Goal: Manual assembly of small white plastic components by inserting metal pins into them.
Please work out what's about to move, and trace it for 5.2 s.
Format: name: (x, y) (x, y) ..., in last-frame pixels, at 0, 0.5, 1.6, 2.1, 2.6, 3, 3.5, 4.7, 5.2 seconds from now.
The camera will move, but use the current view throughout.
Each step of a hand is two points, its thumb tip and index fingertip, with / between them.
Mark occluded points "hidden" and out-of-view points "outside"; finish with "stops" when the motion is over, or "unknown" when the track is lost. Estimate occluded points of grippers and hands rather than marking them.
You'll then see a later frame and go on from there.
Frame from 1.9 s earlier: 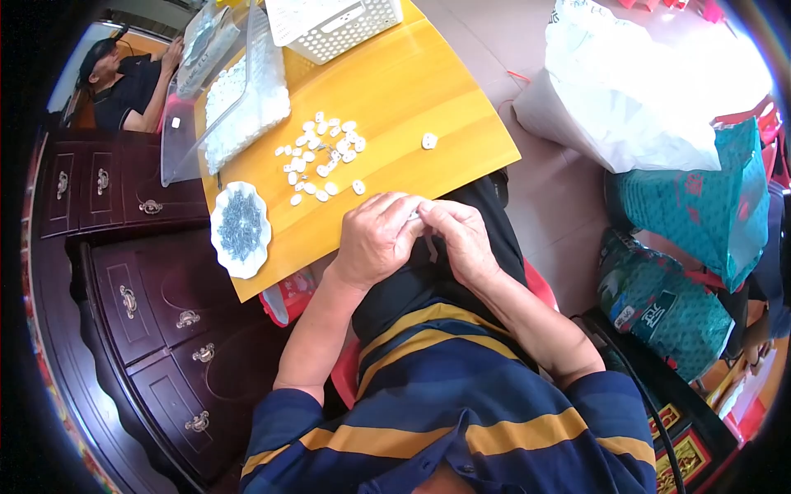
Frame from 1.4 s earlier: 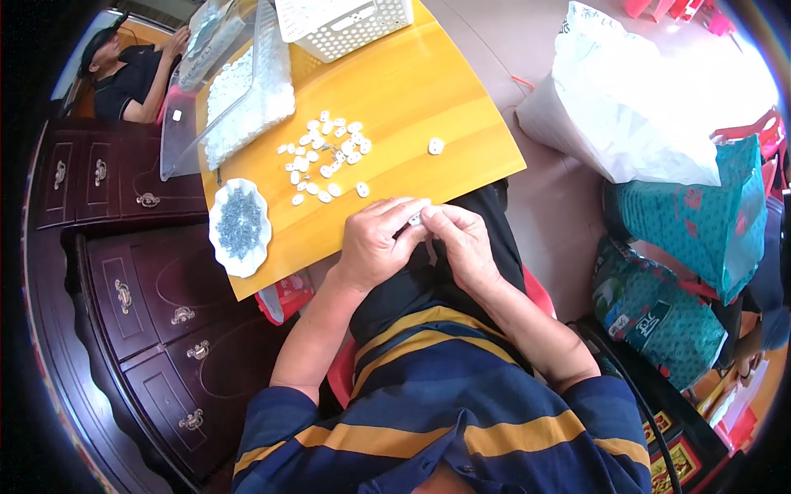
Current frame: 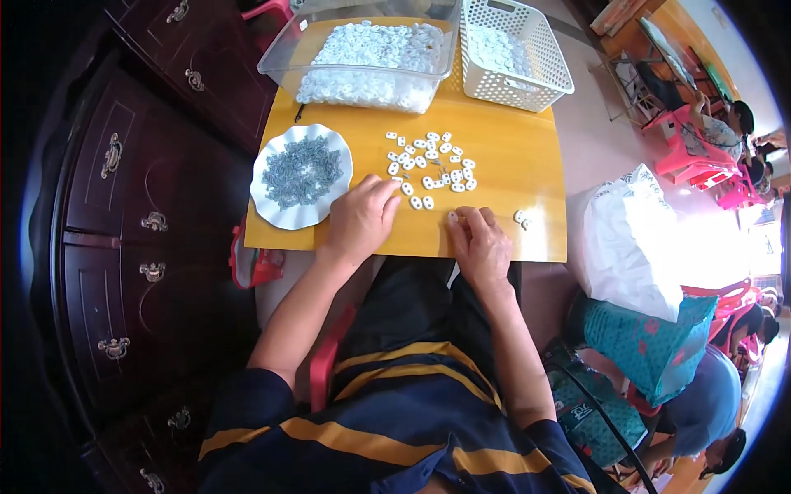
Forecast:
white oval two-hole plastic piece: (397, 179) (397, 179) (397, 179) (422, 203) (448, 229) (470, 251) (472, 263) stops
left hand: (397, 199)/(397, 188) (394, 167)/(392, 167) (363, 196)/(358, 201) (347, 236)/(350, 229) (360, 245)/(359, 242) (421, 275)/(420, 270) (455, 278)/(454, 274) (473, 251)/(472, 249) (469, 251)/(469, 249)
right hand: (456, 221)/(463, 215) (448, 217)/(455, 210) (424, 192)/(426, 185) (398, 181)/(401, 181) (408, 178)/(414, 174) (476, 240)/(475, 244) (479, 265)/(477, 258) (483, 258)/(473, 261) (483, 259)/(473, 262)

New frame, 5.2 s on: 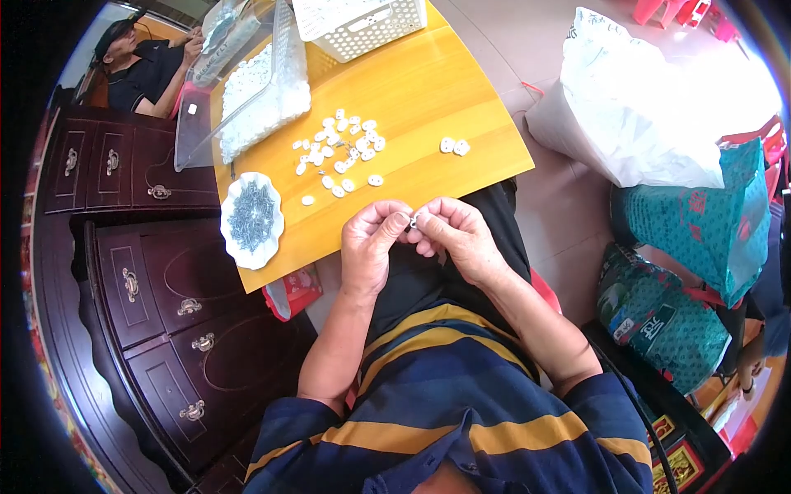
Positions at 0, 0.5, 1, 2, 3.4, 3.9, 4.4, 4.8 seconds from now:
white oval two-hole plastic piece: (376, 180) (376, 180) (376, 180) hidden (409, 215) (413, 214) stops
left hand: (400, 213)/(404, 210) (408, 217)/(410, 217) (403, 214)/(406, 207) (381, 195)/(375, 190) (411, 222)/(414, 205) (421, 232)/(420, 204) (422, 221)/(423, 200) (424, 219)/(424, 203)

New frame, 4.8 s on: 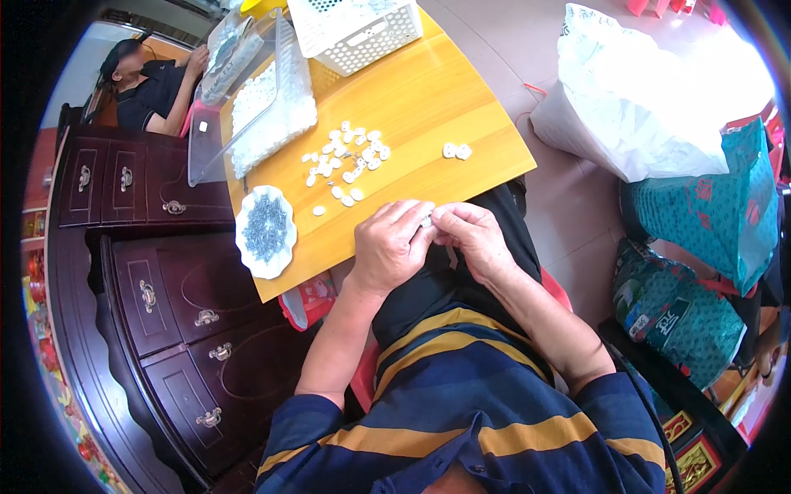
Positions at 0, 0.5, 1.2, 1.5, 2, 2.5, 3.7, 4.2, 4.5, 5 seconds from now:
white oval two-hole plastic piece: (426, 221) (440, 212) (461, 174) (471, 158) stops
white oval two-hole plastic piece: (428, 221) (441, 212) (462, 175) (471, 158) stops
left hand: (430, 224)/(429, 207) (441, 227)/(432, 198) outside (326, 359)/(318, 341) (346, 239)/(344, 230) (336, 185)/(335, 179) (335, 180)/(330, 178) (335, 192)/(331, 193) (335, 190)/(338, 192) (323, 198)/(326, 201)
right hand: (437, 214)/(430, 220) (452, 205)/(443, 211) (423, 150)/(417, 142) (377, 172)/(369, 162) (385, 204)/(384, 198) (392, 197)/(393, 193) (345, 175)/(351, 175) (345, 181)/(352, 193) (347, 185)/(357, 185) (352, 167)/(361, 164)

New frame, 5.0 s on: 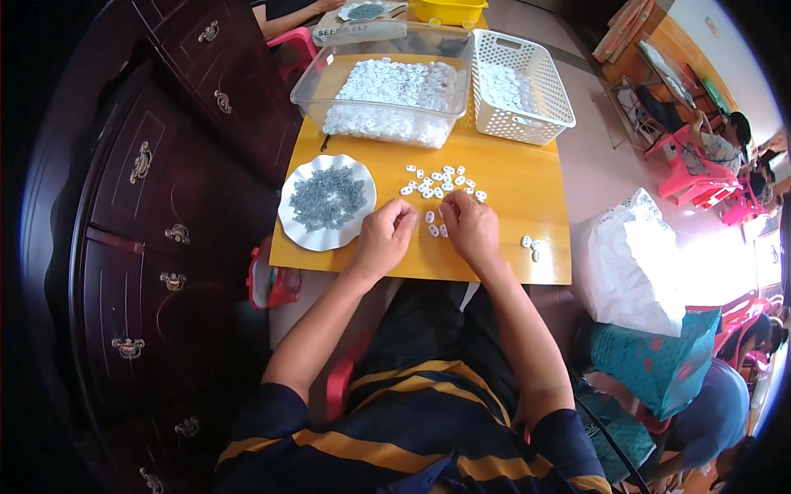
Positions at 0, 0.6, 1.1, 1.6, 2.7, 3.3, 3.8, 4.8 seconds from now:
white oval two-hole plastic piece: hidden hidden (498, 271) (495, 273) (490, 274) (493, 276) (491, 277) (481, 280)
left hand: (413, 213)/(410, 217) (420, 240)/(417, 241) (458, 260)/(454, 262) (476, 272)/(472, 272) (486, 274)/(484, 275) (486, 275)/(485, 274) (485, 276)/(484, 276) (480, 279)/(478, 277)
right hand: (446, 204)/(450, 206) (465, 208)/(465, 209) (501, 272)/(496, 264) (497, 276)/(492, 269) (497, 273)/(490, 277) (498, 276)/(495, 277) (495, 277)/(493, 278) (483, 282)/(481, 277)

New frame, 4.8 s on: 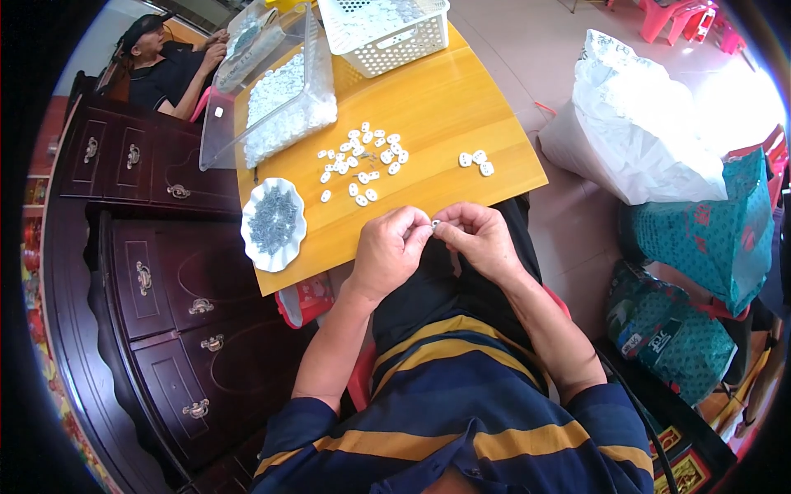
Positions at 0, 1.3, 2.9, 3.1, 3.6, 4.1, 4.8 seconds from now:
white oval two-hole plastic piece: (372, 195) (371, 195) (401, 204) (410, 210) (423, 214) (427, 217) (434, 218)
left hand: (427, 227)/(423, 226) (374, 199)/(365, 191) (407, 208)/(409, 197) (412, 215)/(411, 199) (422, 221)/(422, 203) (424, 223)/(427, 206) (437, 231)/(439, 203)
right hand: (438, 226)/(436, 221) (444, 215)/(441, 214) (450, 211)/(445, 209) (448, 212)/(443, 210) stops

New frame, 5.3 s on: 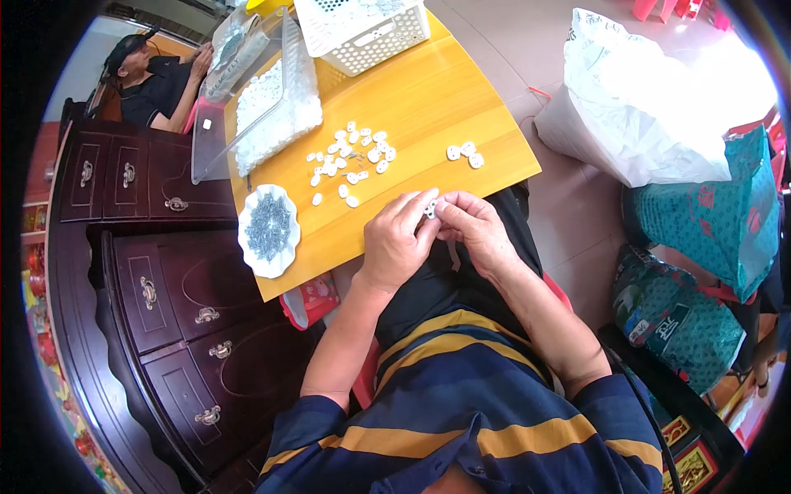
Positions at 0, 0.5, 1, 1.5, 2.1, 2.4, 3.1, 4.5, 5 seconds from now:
white oval two-hole plastic piece: (431, 209) (431, 212) (434, 214) (438, 204) (479, 174) (513, 154) (520, 144) (473, 172) (473, 172)
white oval two-hole plastic piece: (430, 210) (431, 212) (434, 214) (438, 204) (479, 174) (513, 154) (520, 144) (473, 172) (473, 172)
white oval two-hole plastic piece: (352, 201) (352, 201) (352, 201) (352, 201) (352, 201) (352, 201) (352, 201) (430, 224) (436, 208)
left hand: (436, 217)/(434, 194) (433, 216)/(435, 196) (433, 216)/(435, 199) (440, 207)/(440, 192) (459, 251)/(465, 223) (459, 490)/(476, 473) (298, 458)/(309, 469) (413, 225)/(410, 210) (368, 178)/(365, 163)
right hand: (441, 203)/(434, 207) (442, 204)/(434, 210) (443, 206)/(436, 211) (449, 198)/(439, 204) (490, 174)/(481, 174) (524, 148)/(525, 151) (522, 131)/(524, 129) (442, 222)/(436, 218) (445, 212)/(444, 203)

